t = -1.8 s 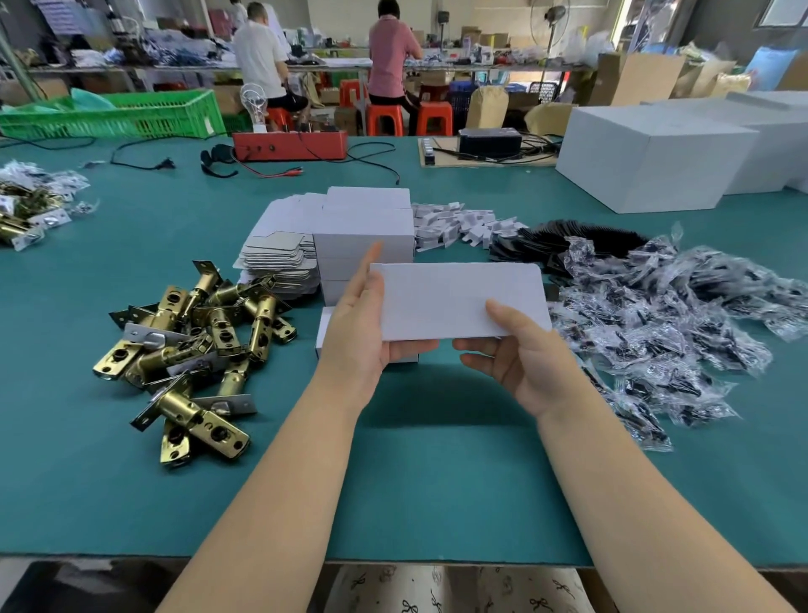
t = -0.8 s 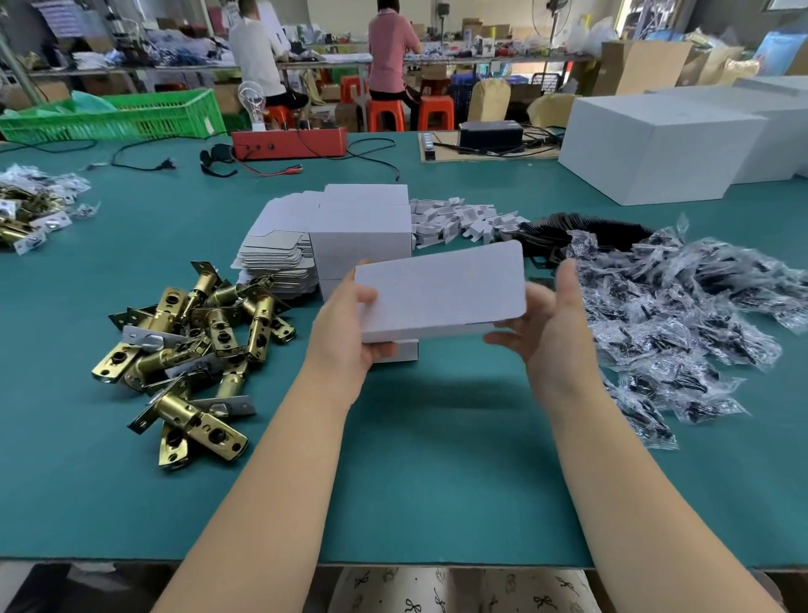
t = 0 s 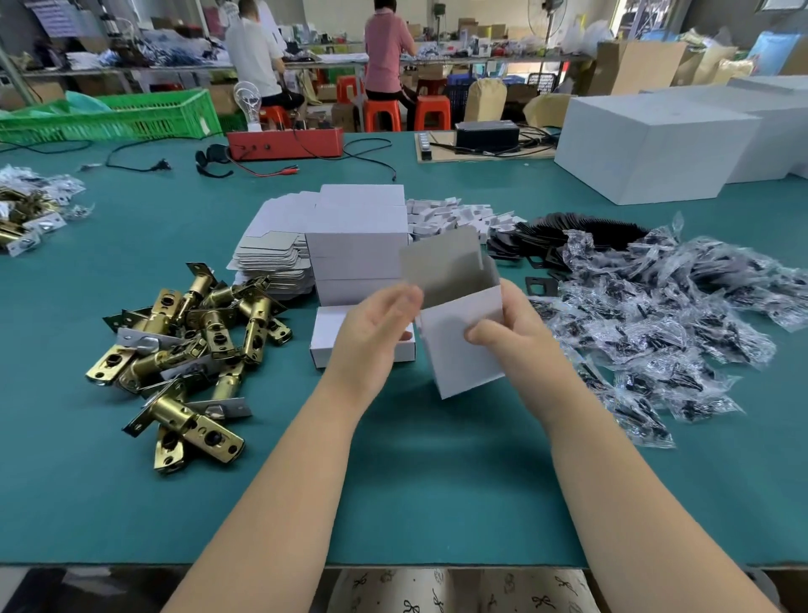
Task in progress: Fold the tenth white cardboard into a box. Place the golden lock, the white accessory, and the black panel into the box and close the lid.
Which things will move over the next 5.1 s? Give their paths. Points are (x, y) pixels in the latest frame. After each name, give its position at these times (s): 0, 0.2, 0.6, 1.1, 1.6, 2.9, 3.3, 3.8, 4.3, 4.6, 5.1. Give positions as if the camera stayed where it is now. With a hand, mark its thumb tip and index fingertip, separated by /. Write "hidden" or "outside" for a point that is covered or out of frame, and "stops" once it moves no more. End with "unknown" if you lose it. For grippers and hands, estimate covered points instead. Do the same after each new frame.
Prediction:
white cardboard box: (460, 331) (461, 342) (442, 350) (437, 349) (451, 346) (461, 341) (460, 330) (458, 329) (449, 327) (456, 330) (456, 331)
golden lock latch: (256, 329) (256, 329) (256, 329) (256, 329) (256, 329) (256, 329) (263, 318) (270, 304) (413, 219) (450, 259) hidden
left hand: (421, 288)/(442, 295) (443, 294)/(460, 295) (408, 292)/(403, 333) (395, 277)/(418, 251) (424, 293)/(433, 261) (440, 301)/(417, 264) (276, 325)/(236, 322) (254, 291)/(262, 276) (389, 202)/(397, 140) (427, 249)/(444, 193) (454, 293)/(465, 289)
right hand: (469, 331)/(459, 293) (490, 283)/(470, 288) (503, 296)/(499, 262) (466, 306)/(459, 304) (478, 306)/(481, 254) (455, 302)/(463, 288) (452, 304)/(478, 269) (450, 312)/(484, 282) (448, 307)/(457, 273) (456, 315)/(460, 288) (464, 323)/(462, 284)

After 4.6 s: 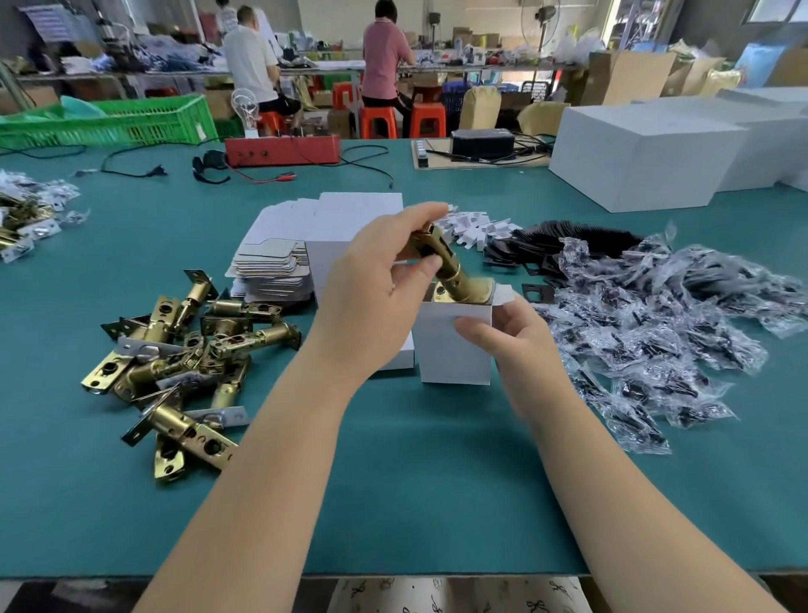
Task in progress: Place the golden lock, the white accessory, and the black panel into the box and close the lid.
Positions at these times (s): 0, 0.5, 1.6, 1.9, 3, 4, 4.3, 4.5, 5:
white cardboard box: (454, 339) (455, 339) (454, 325) (452, 319) (460, 336) stops
left hand: (427, 259)/(443, 204) (453, 302)/(464, 298) (436, 298)/(439, 268) (437, 298)/(440, 265) (448, 312)/(442, 265) (443, 310)/(440, 267) stops
right hand: (455, 323)/(459, 297) (463, 331)/(460, 293) (462, 261)/(476, 244) (469, 251)/(480, 249) (488, 261)/(469, 265) (535, 295)/(527, 272) (524, 309)/(529, 302) (516, 303)/(520, 331) (535, 306)/(541, 304)

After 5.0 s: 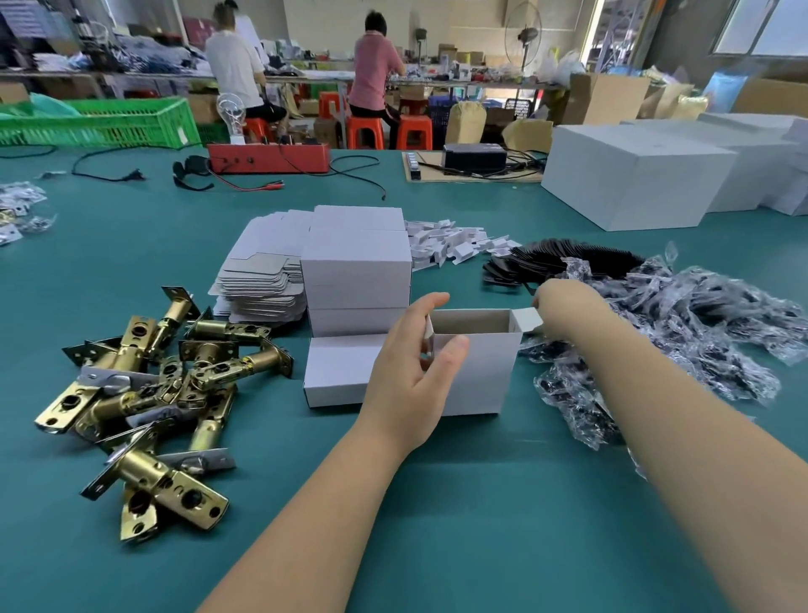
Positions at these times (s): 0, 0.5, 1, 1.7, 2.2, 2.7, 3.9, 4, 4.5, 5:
white cardboard box: (473, 364) (476, 362) (475, 366) (475, 367) (472, 362) (476, 370) (462, 394) (462, 393) (452, 385) (459, 392)
golden lock latch: hidden hidden hidden hidden hidden hidden (461, 367) (461, 361) (453, 358) (446, 354)
black metal panel: hidden (508, 302) (554, 255) (476, 316) (476, 295) (484, 291) hidden hidden hidden hidden
small clear bag of screws: hidden hidden hidden hidden hidden hidden (527, 338) (525, 317) (504, 299) (480, 337)
left hand: (458, 337)/(454, 294) (464, 336)/(456, 295) (460, 339)/(457, 300) (457, 337)/(446, 284) (491, 334)/(390, 281) (507, 372)/(405, 273) (449, 341)/(432, 310) (461, 338)/(425, 299) (428, 350)/(436, 305) (440, 350)/(451, 311)
right hand: (542, 327)/(548, 325) (516, 295)/(510, 295) (548, 282)/(570, 249) (487, 294)/(476, 289) (500, 272)/(485, 258) (504, 270)/(500, 258) (531, 337)/(528, 329) (524, 322)/(526, 311) (496, 282)/(508, 262) (473, 330)/(470, 333)

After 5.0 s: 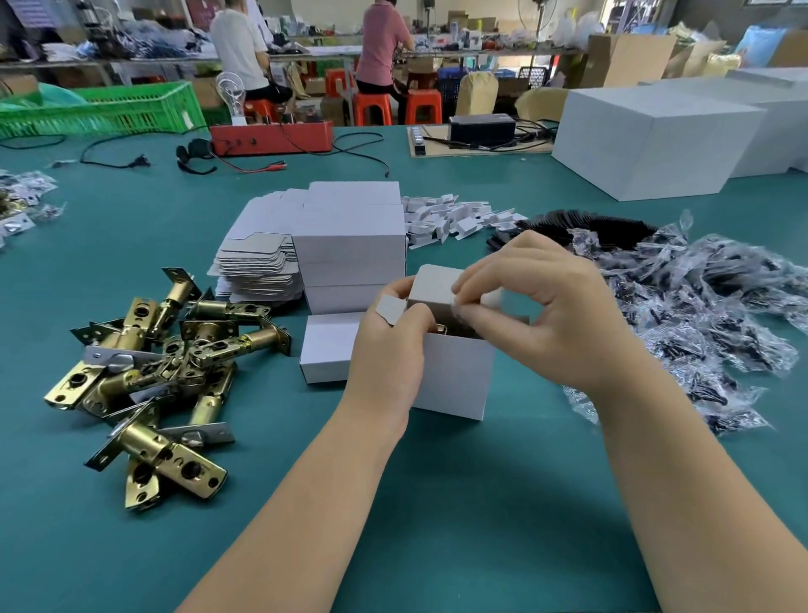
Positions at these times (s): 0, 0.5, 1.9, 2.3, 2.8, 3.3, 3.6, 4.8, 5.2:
golden lock latch: (438, 329) (430, 313) hidden hidden hidden hidden hidden hidden hidden
left hand: (431, 325)/(444, 285) (400, 280)/(459, 282) (450, 316)/(457, 280) (456, 299)/(465, 292) (453, 297)/(469, 286) (449, 293)/(469, 289) (453, 295)/(469, 288) (465, 347)/(476, 316) (460, 330)/(459, 300)
right hand: (463, 303)/(460, 306) (439, 324)/(434, 286) (467, 319)/(466, 298) (483, 293)/(466, 286) (481, 295)/(471, 287) (496, 307)/(475, 277) (502, 308)/(493, 278) (486, 337)/(483, 312) (467, 337)/(479, 306)

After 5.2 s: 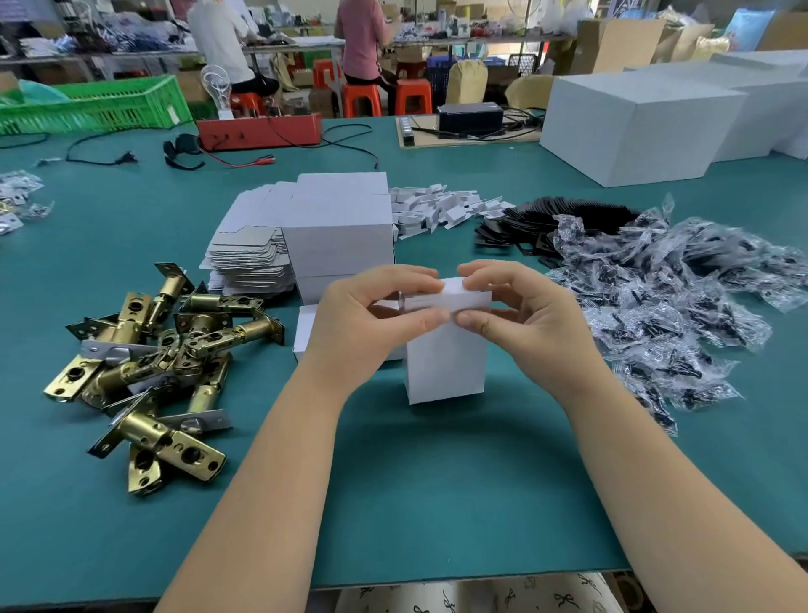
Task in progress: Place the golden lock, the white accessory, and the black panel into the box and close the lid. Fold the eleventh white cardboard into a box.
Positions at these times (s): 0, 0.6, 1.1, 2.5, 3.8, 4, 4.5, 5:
white cardboard box: (446, 345) (440, 333) (443, 301) (349, 306) (338, 305) stops
white cardboard box blank: hidden hidden hidden hidden (265, 208) (253, 194) (355, 189) (444, 267)
left hand: (448, 311)/(445, 282) (437, 306)/(433, 267) (401, 290)/(413, 265) (295, 312)/(324, 301) (239, 231)/(216, 224) (230, 212)/(190, 185) (321, 242)/(284, 198) (417, 329)/(394, 300)
right hand: (455, 319)/(465, 288) (428, 361)/(438, 280) (484, 287)/(485, 285) (376, 359)/(379, 279) (419, 322)/(405, 300) (423, 320)/(410, 301) (457, 265)/(438, 257) (452, 315)/(456, 263)

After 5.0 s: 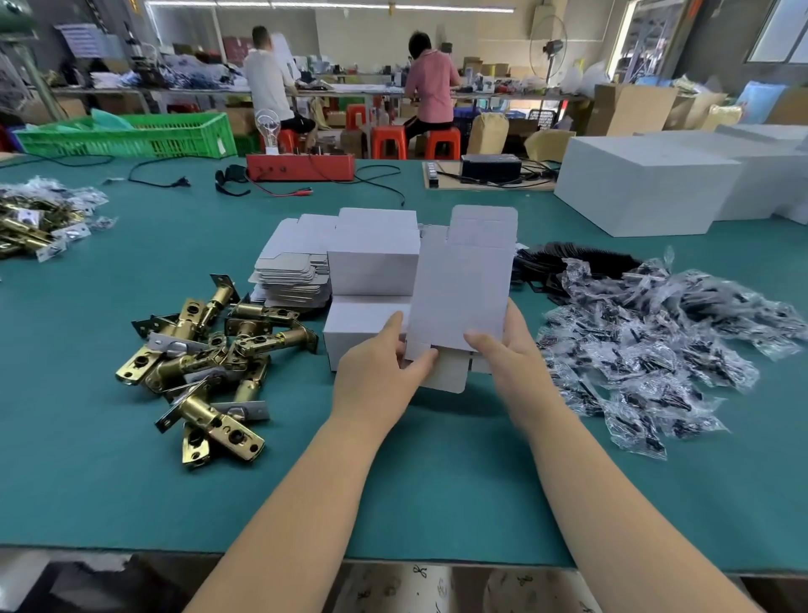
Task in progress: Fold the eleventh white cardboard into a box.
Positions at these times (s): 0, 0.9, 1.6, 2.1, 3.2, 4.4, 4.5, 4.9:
white cardboard box blank: (461, 293) (449, 302) (461, 351) (455, 369) (494, 369) (466, 297) (480, 298) (470, 309)
left hand: (434, 345)/(415, 319) (430, 322)/(410, 370) (442, 324)/(442, 370) (416, 314)/(443, 342) (439, 324)/(463, 321) (398, 288)/(388, 316) (427, 303)/(423, 311) (408, 316)/(395, 293)
right hand: (465, 334)/(471, 291) (452, 333)/(457, 284) (476, 313)/(481, 335) (484, 311)/(504, 354) (479, 321)/(455, 333) (483, 316)/(462, 304) (492, 308)/(489, 301) (485, 316)/(481, 304)

